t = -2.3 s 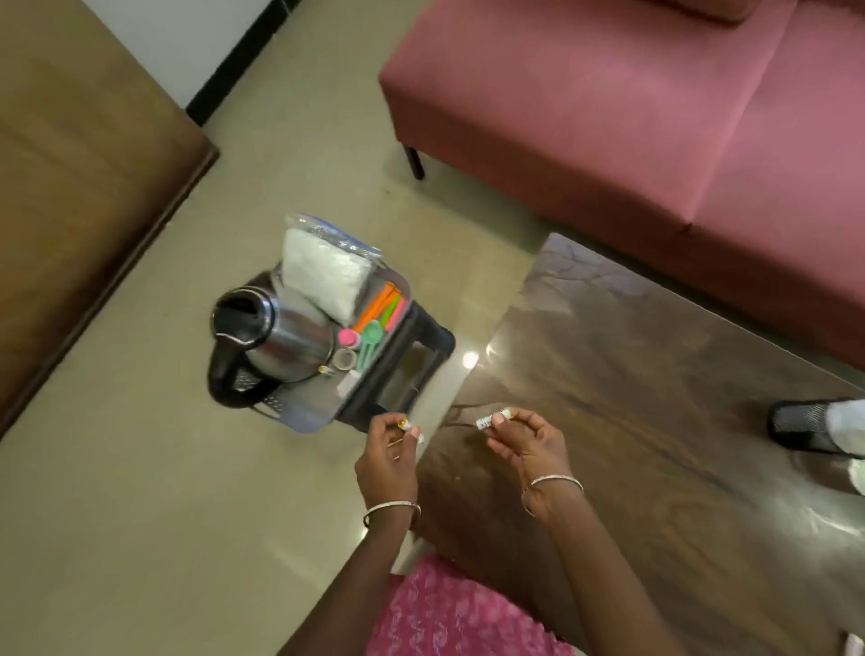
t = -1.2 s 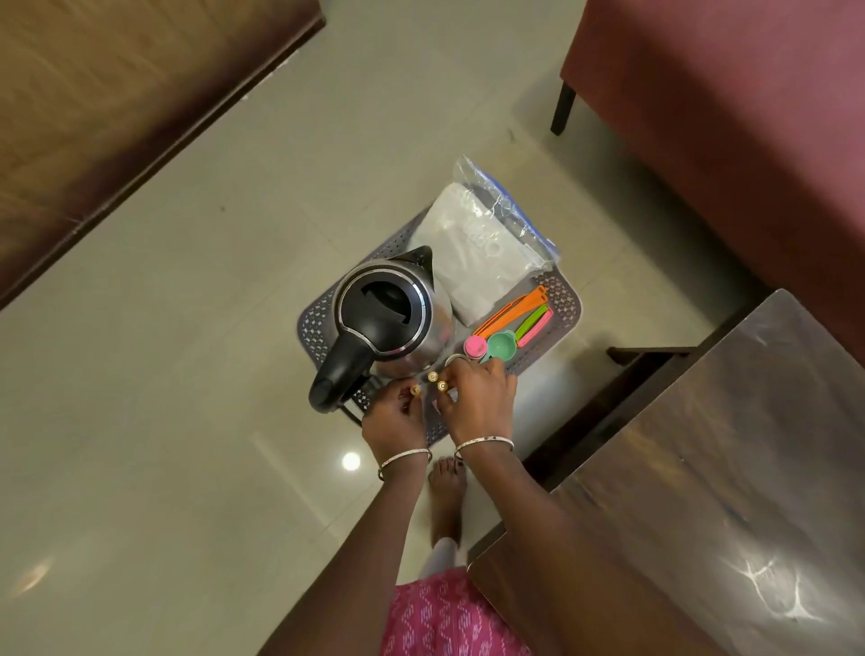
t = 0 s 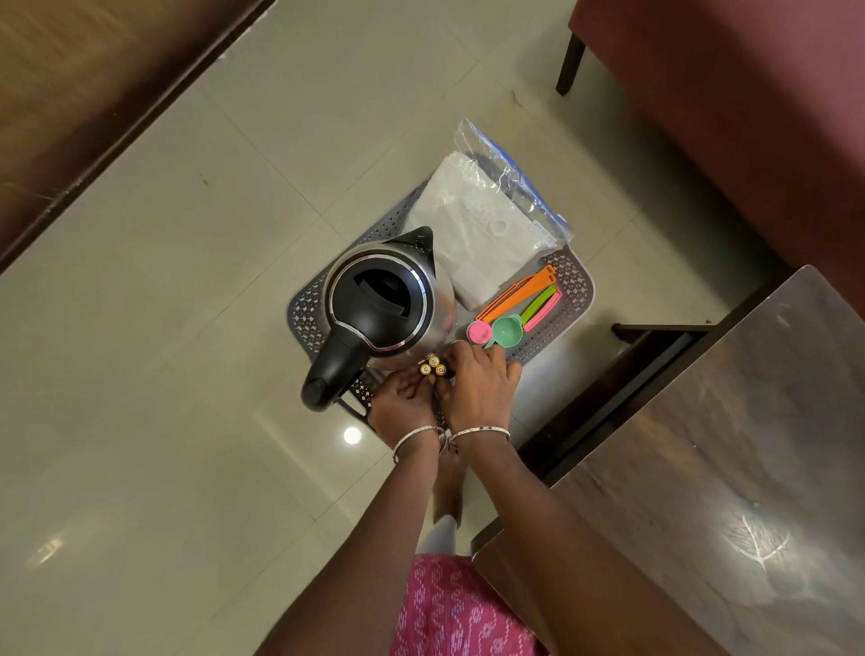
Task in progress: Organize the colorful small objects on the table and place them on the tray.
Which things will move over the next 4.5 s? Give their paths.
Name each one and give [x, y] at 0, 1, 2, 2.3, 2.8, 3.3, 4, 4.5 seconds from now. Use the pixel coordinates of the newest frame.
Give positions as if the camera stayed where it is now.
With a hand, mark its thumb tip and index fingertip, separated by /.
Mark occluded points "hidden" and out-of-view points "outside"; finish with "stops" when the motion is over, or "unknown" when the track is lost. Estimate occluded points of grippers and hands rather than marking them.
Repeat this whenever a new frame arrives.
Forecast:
left hand: [429, 386]/[423, 371] [434, 382]/[426, 371] outside outside outside outside outside outside
right hand: [448, 372]/[453, 359] [452, 370]/[454, 356] outside outside outside outside outside outside

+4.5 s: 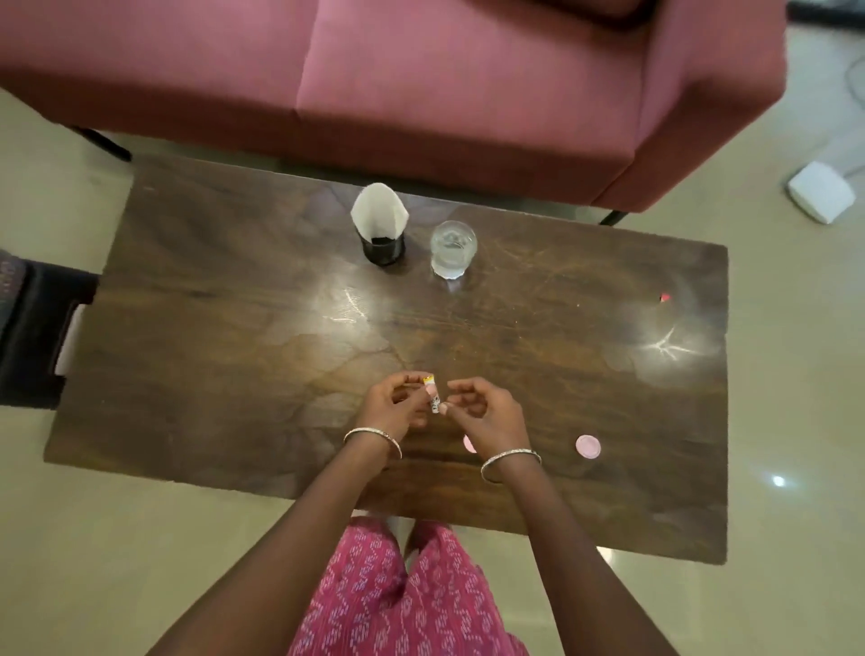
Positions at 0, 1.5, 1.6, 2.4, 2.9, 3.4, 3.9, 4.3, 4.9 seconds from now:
small white battery with gold tip: [432, 394] outside outside outside outside outside outside outside outside
left hand: [435, 388]/[432, 380] outside outside outside outside outside outside outside outside
right hand: [440, 411]/[447, 392] outside outside outside outside outside outside outside outside

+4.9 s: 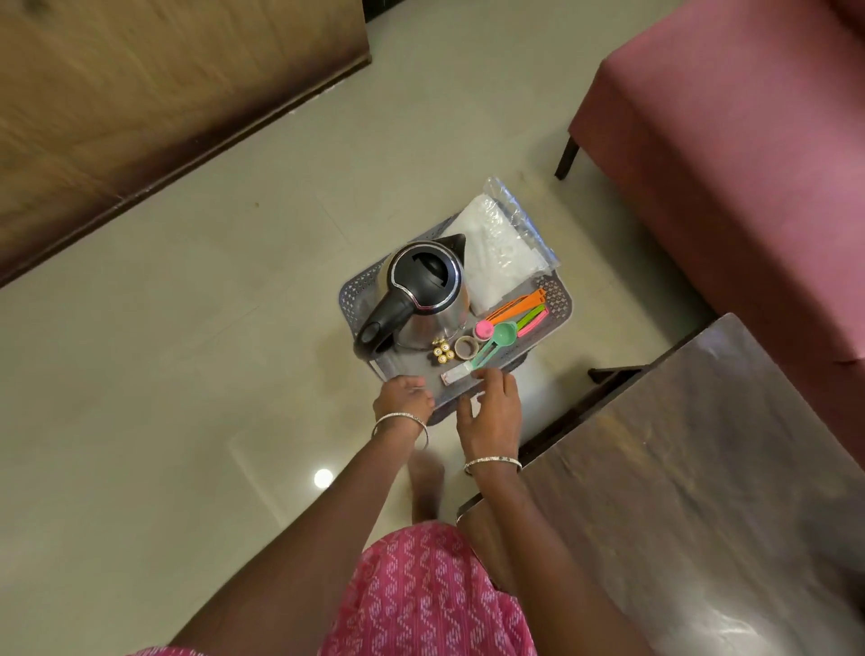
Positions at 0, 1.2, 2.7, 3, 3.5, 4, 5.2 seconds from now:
small round light pink container: hidden outside outside outside outside outside [401, 373]
small round light pink container: hidden outside outside outside outside outside [442, 392]
left hand: [423, 399]/[428, 389] outside outside outside outside outside [411, 384]/[404, 360]
right hand: [464, 398]/[473, 379] outside outside outside outside outside [433, 407]/[447, 392]

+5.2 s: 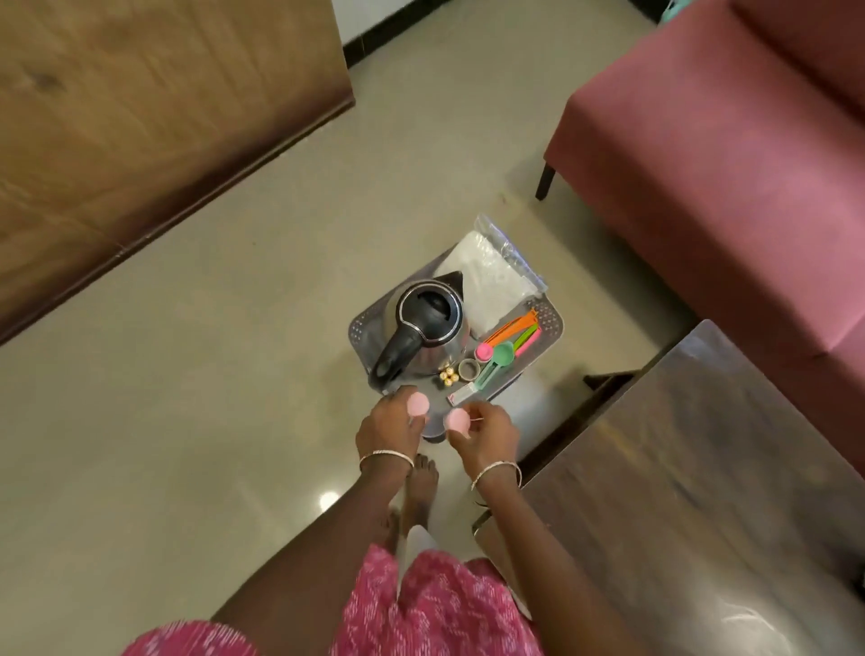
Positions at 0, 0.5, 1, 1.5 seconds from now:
small round light pink container: [418, 404] [429, 382] [438, 379] [437, 378]
small round light pink container: [457, 421] [446, 391] [451, 390] [444, 393]
left hand: [424, 411]/[416, 389] [424, 390]/[420, 388] stops
right hand: [446, 431]/[458, 415] [446, 412]/[451, 401] stops

